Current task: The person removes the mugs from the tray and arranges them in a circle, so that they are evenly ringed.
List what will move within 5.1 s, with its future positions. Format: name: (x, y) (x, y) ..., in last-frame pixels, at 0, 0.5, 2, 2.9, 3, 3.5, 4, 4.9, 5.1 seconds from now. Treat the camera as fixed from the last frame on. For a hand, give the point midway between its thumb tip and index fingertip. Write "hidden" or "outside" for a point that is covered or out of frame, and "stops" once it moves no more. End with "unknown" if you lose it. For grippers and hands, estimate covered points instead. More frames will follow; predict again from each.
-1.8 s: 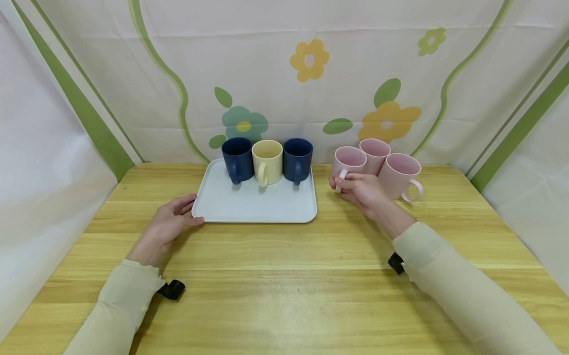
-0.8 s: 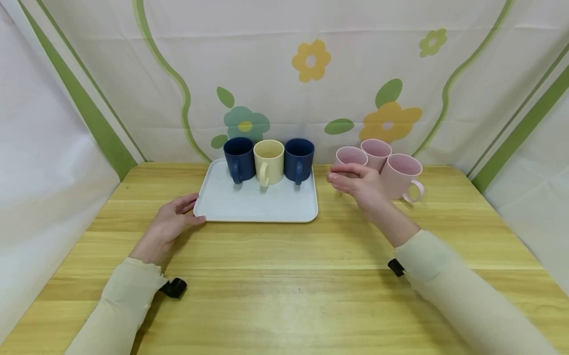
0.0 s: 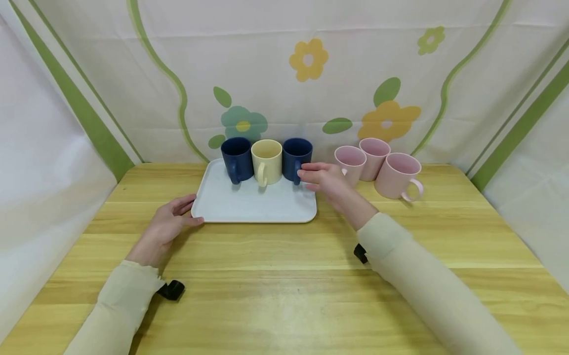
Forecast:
dark blue mug: (296, 159) (297, 158) (297, 168) (302, 166) (304, 165) (318, 169) (335, 177) (375, 187) (382, 192)
right hand: (299, 169) (293, 172) (291, 178) (301, 181) (304, 182) (322, 191) (342, 201) (384, 211) (391, 214)

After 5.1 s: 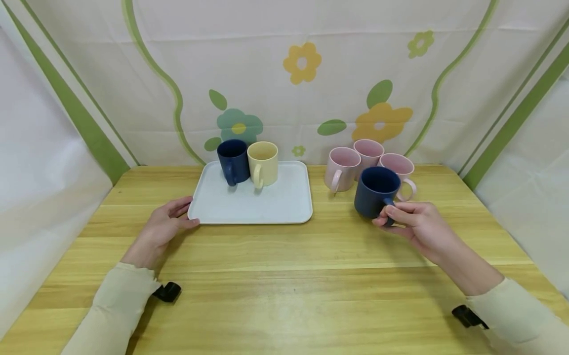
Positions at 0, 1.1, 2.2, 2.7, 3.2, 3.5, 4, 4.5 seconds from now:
dark blue mug: (376, 191) (396, 199) stops
right hand: (385, 214) (407, 218) (404, 216) (401, 215) (403, 215) (414, 210) (412, 198) (369, 190)

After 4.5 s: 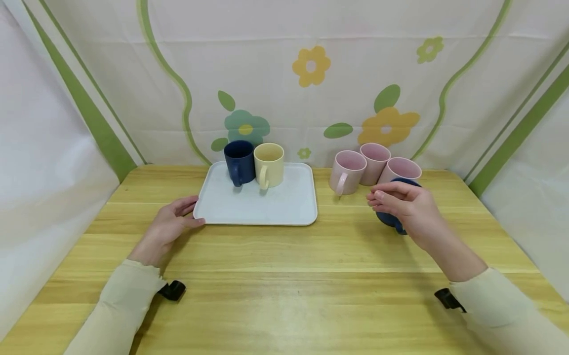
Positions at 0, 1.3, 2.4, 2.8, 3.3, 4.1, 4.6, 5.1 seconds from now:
pale yellow mug: (269, 165) (269, 165) (269, 165) (268, 162) (268, 165) (267, 167) (276, 166) (296, 173)
right hand: (376, 193) (296, 175) (267, 177) (259, 178) (259, 178) (260, 180) (271, 180) (294, 193)

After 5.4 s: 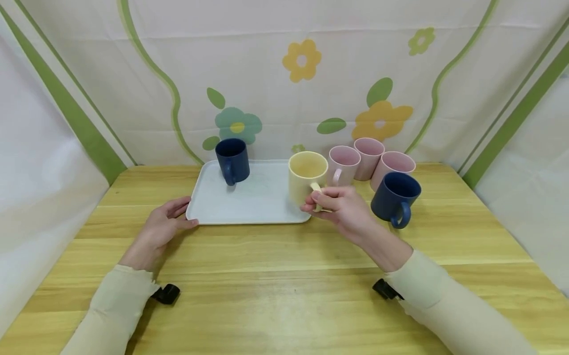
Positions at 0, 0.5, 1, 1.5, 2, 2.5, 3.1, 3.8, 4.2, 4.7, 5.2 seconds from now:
pale yellow mug: (308, 177) (340, 187) (353, 190) (352, 194) (352, 194) (351, 192) (349, 189) stops
right hand: (310, 198) (343, 209) (356, 210) (353, 209) (350, 210) (342, 211) (338, 208) (337, 211) (346, 208) (337, 201) (307, 191)

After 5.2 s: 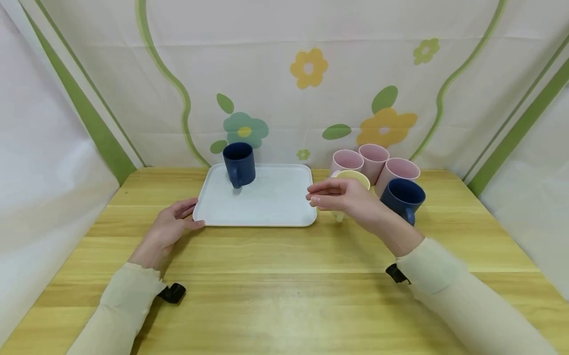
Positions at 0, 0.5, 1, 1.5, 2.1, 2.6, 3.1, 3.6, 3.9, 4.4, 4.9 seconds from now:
dark blue mug: (239, 165) (239, 165) (239, 165) (239, 165) (239, 165) (239, 165) (239, 162) (238, 165) (238, 170) (238, 175) (241, 180)
right hand: (311, 195) (285, 187) (267, 183) (255, 178) (244, 175) (233, 174) (233, 178) (237, 178) (236, 186) (241, 187) (249, 190)

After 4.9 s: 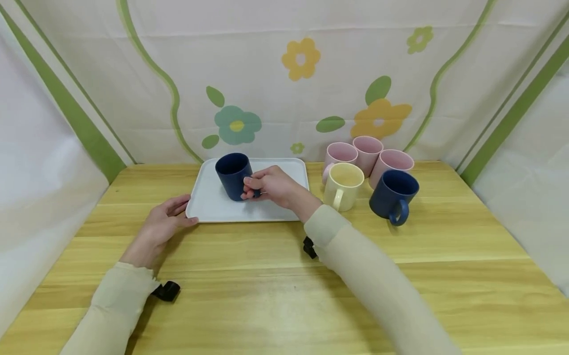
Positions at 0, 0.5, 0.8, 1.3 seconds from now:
dark blue mug: (234, 176) (246, 172) (256, 172) (288, 176)
right hand: (242, 186) (257, 186) (271, 190) (303, 197)

